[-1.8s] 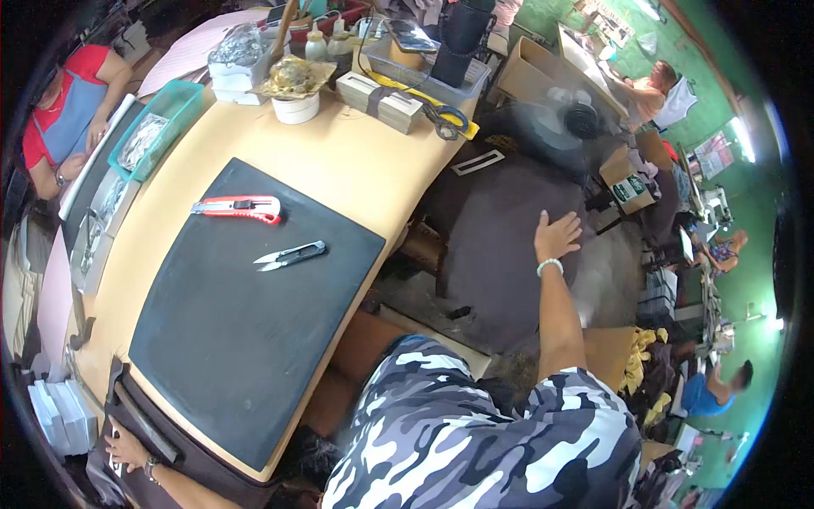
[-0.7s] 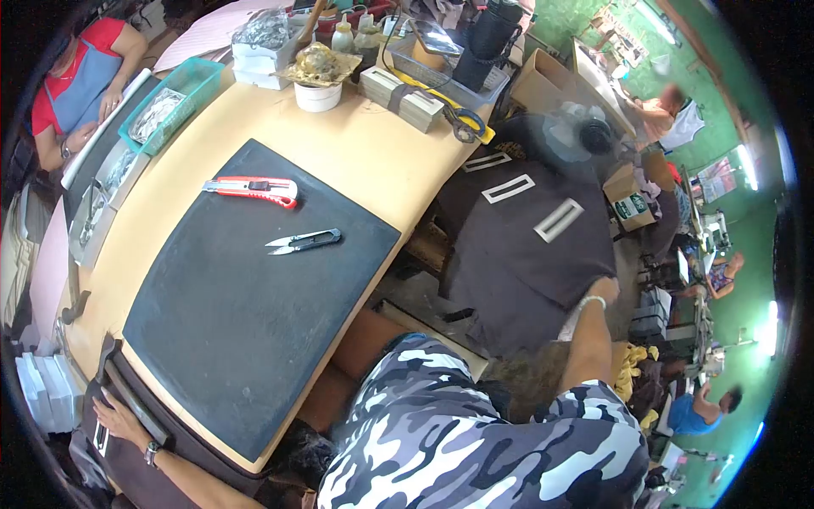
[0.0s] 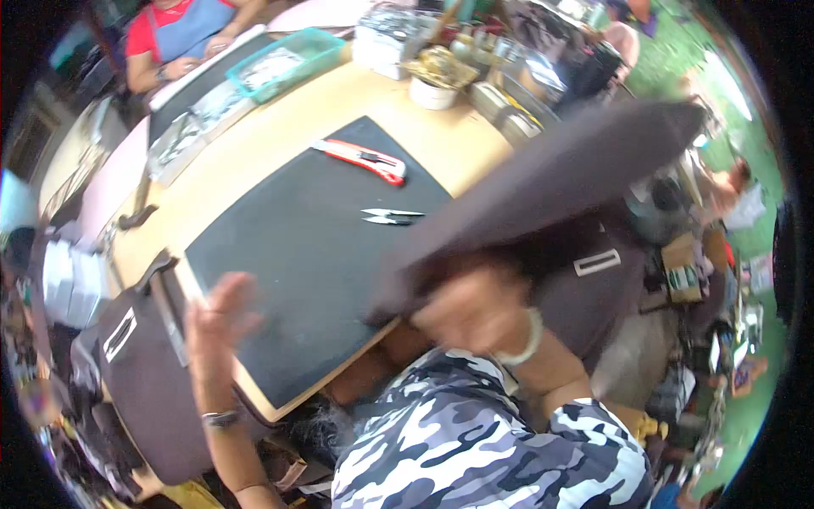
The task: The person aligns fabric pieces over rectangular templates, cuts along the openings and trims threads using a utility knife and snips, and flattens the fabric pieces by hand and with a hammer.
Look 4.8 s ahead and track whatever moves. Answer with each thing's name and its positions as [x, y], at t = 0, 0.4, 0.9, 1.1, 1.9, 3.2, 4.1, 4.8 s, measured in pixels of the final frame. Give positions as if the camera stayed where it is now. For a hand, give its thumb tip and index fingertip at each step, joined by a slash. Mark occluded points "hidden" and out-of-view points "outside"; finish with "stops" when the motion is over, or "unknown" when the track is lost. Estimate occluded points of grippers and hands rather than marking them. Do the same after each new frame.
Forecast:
dark brown fabric panel with white rectangular frame: [541, 197] [272, 320] [277, 330] [298, 321] [140, 473] [247, 342] [287, 313] [274, 324]
black thread snips: [394, 218] [394, 218] [394, 218] [394, 218] [394, 218] [394, 218] [364, 266] [414, 228]
left hand: [187, 294]/[227, 276] [169, 284]/[205, 258] [244, 309]/[274, 288] [238, 287]/[264, 267] outside/[110, 492] [223, 232]/[201, 231] [414, 284]/[371, 244] [302, 243]/[249, 213]
right hand: [449, 315]/[448, 295] [289, 453]/[243, 440] [322, 220]/[282, 232] [317, 232]/[288, 237] [304, 244]/[278, 222] [355, 254]/[352, 239] [383, 262]/[380, 252] [365, 172]/[374, 148]

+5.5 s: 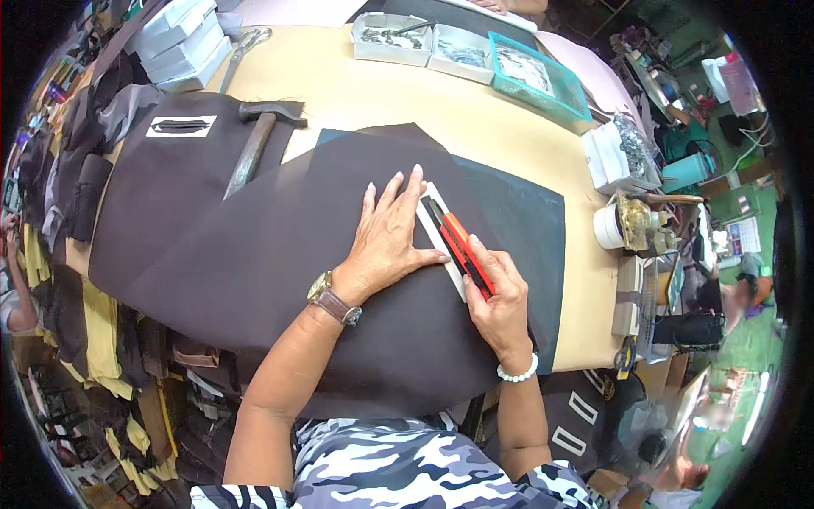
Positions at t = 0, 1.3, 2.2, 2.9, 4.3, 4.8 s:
dark brown fabric panel with white rectangular frame: [324, 267] [324, 267] [324, 267] [355, 260] [373, 310] [375, 324]
red utility knife: [462, 249] [463, 224] [514, 317] [553, 235] [555, 247] [555, 247]
black thread snips: [522, 324] [522, 324] [522, 324] [522, 324] [484, 295] [481, 304]
left hand: [444, 260]/[414, 169] [444, 261]/[424, 187] [441, 258]/[415, 170] [351, 158]/[337, 164] [454, 259]/[456, 255] [461, 280]/[463, 271]
right hand: [473, 277]/[474, 235] [482, 230]/[466, 212] [527, 338]/[516, 294] [549, 264]/[567, 247] [493, 291]/[489, 282] [489, 292]/[488, 287]

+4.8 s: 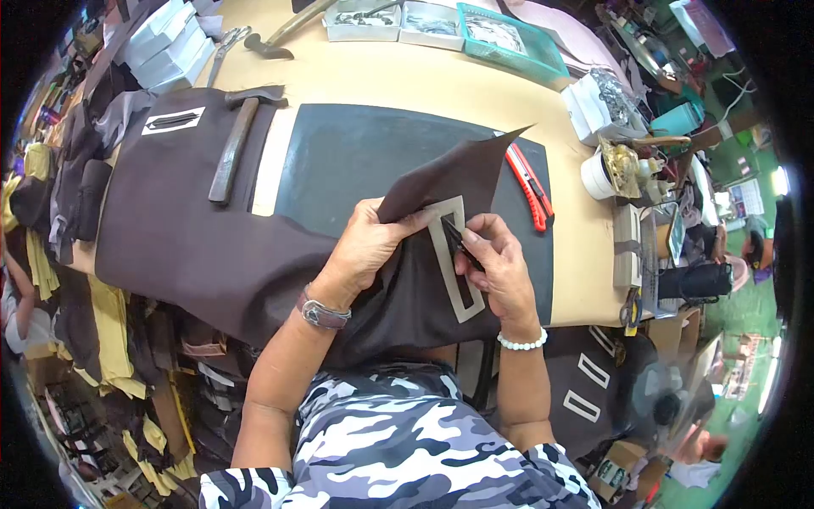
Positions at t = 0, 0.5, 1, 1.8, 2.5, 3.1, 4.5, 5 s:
dark brown fabric panel with white rectangular frame: [362, 280] [357, 270] [361, 272] [366, 273] [370, 273] [365, 279] [299, 270] [153, 210]
black thread snips: [460, 244] [451, 242] [453, 249] [461, 249] [467, 251] [504, 278] [464, 287] [515, 245]
left hand: [431, 215]/[434, 209] [428, 210]/[431, 206] [429, 218]/[432, 219] [438, 219]/[444, 218] [442, 223]/[447, 219] [452, 228]/[458, 218] [385, 252]/[409, 222] [115, 126]/[113, 115]
right hand: [464, 230]/[465, 227] [461, 244]/[469, 243] [466, 244]/[466, 246] [472, 245]/[471, 245] [477, 246]/[479, 247] [487, 269]/[492, 245] [459, 283]/[455, 261] [518, 245]/[509, 227]

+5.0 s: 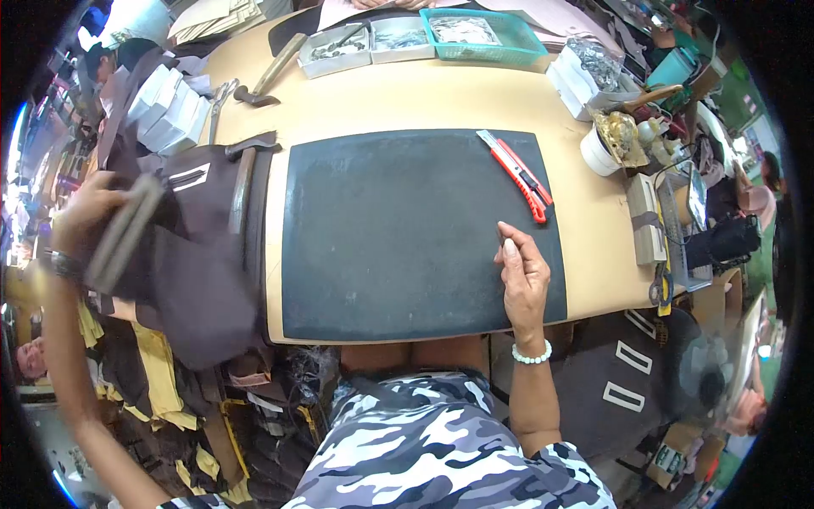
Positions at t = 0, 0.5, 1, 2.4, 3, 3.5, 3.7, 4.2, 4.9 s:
dark brown fabric panel with white rectangular frame: [178, 261] [325, 265] [314, 274] [317, 281] [323, 277] [331, 280] [327, 279] stops
black thread snips: [504, 244] [435, 274] [426, 275] [420, 278] [484, 267] [527, 258] stops
left hand: [129, 198]/[126, 188] [395, 249]/[401, 239] [373, 244]/[376, 233] [380, 263]/[378, 250] [394, 252]/[393, 240] [399, 255]/[400, 239] [402, 257]/[403, 240] [397, 255]/[402, 241] [324, 259]/[277, 234]
right hand: [509, 243]/[499, 227] [441, 272]/[440, 260] [423, 264]/[429, 257] [422, 276]/[430, 266] [479, 264]/[484, 253] [438, 271]/[436, 249] [425, 264]/[422, 253] [419, 212]/[424, 203] [459, 286]/[456, 249]

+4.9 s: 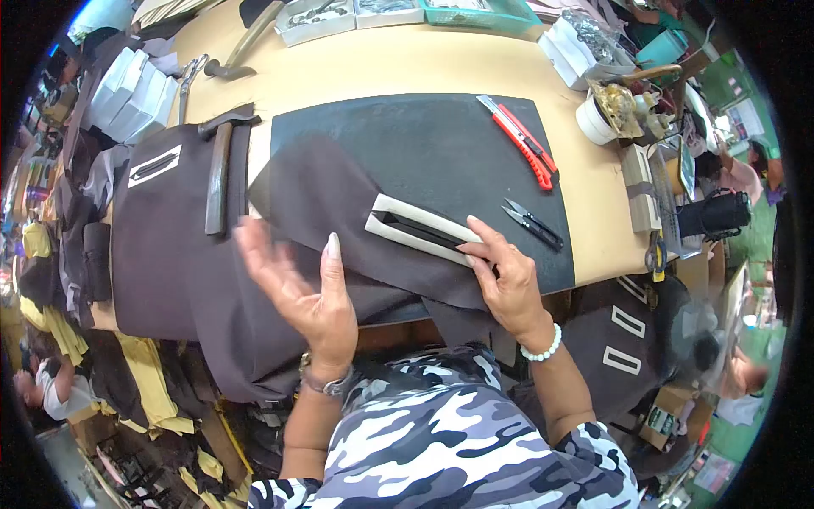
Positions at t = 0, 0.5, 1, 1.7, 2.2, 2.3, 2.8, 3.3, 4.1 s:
dark brown fabric panel with white rectangular frame: [324, 261] [327, 257] [334, 260] [331, 262] [330, 269] [328, 270] [273, 208] [375, 108] [400, 174]
left hand: [331, 238]/[274, 213] [423, 247]/[426, 238] [399, 247]/[407, 239] [365, 239]/[360, 220] [358, 248]/[357, 212] [350, 264]/[355, 214] [476, 290]/[425, 212] [356, 189]/[297, 137] [289, 274]/[305, 234]
right hand: [474, 258]/[473, 218] [466, 255]/[466, 225] [481, 265]/[485, 233] [439, 242]/[451, 189] [382, 240]/[376, 180] [388, 249]/[383, 179] [282, 60]/[297, 60] [492, 109]/[502, 103] [448, 243]/[445, 225]

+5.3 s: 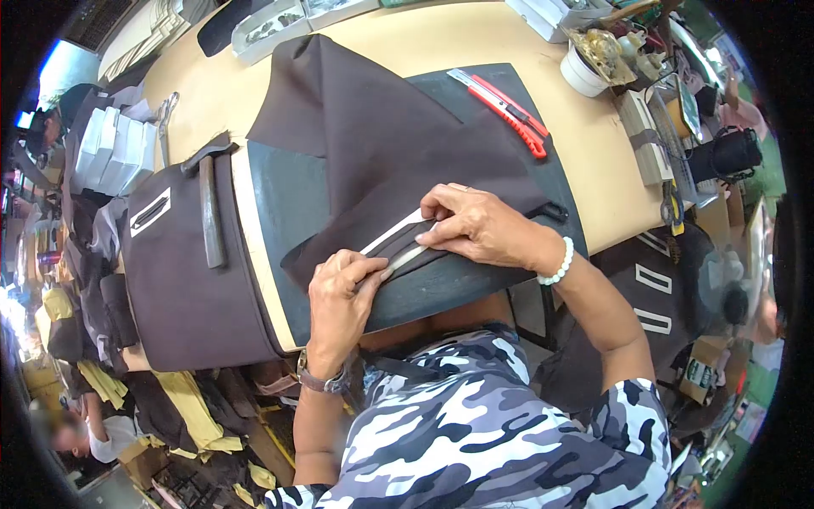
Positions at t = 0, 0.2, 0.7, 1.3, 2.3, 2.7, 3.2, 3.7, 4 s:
dark brown fabric panel with white rectangular frame: [388, 172] [381, 175] [370, 174] [359, 181] [395, 172] [390, 184] [384, 188] [383, 188] [378, 193]
left hand: [382, 271]/[381, 262] [384, 274]/[383, 265] [354, 297]/[349, 291] [353, 297]/[345, 294] [292, 268]/[287, 260] [363, 277]/[358, 270] [359, 283]/[359, 270] [358, 284]/[361, 272] [352, 292]/[343, 282]
right hand: [438, 250]/[435, 242] [423, 237]/[419, 208] [409, 241]/[399, 188] [434, 207]/[425, 159] [552, 177]/[542, 143] [406, 235]/[396, 225] [404, 235]/[403, 204] [387, 253]/[375, 188] [393, 251]/[379, 179]

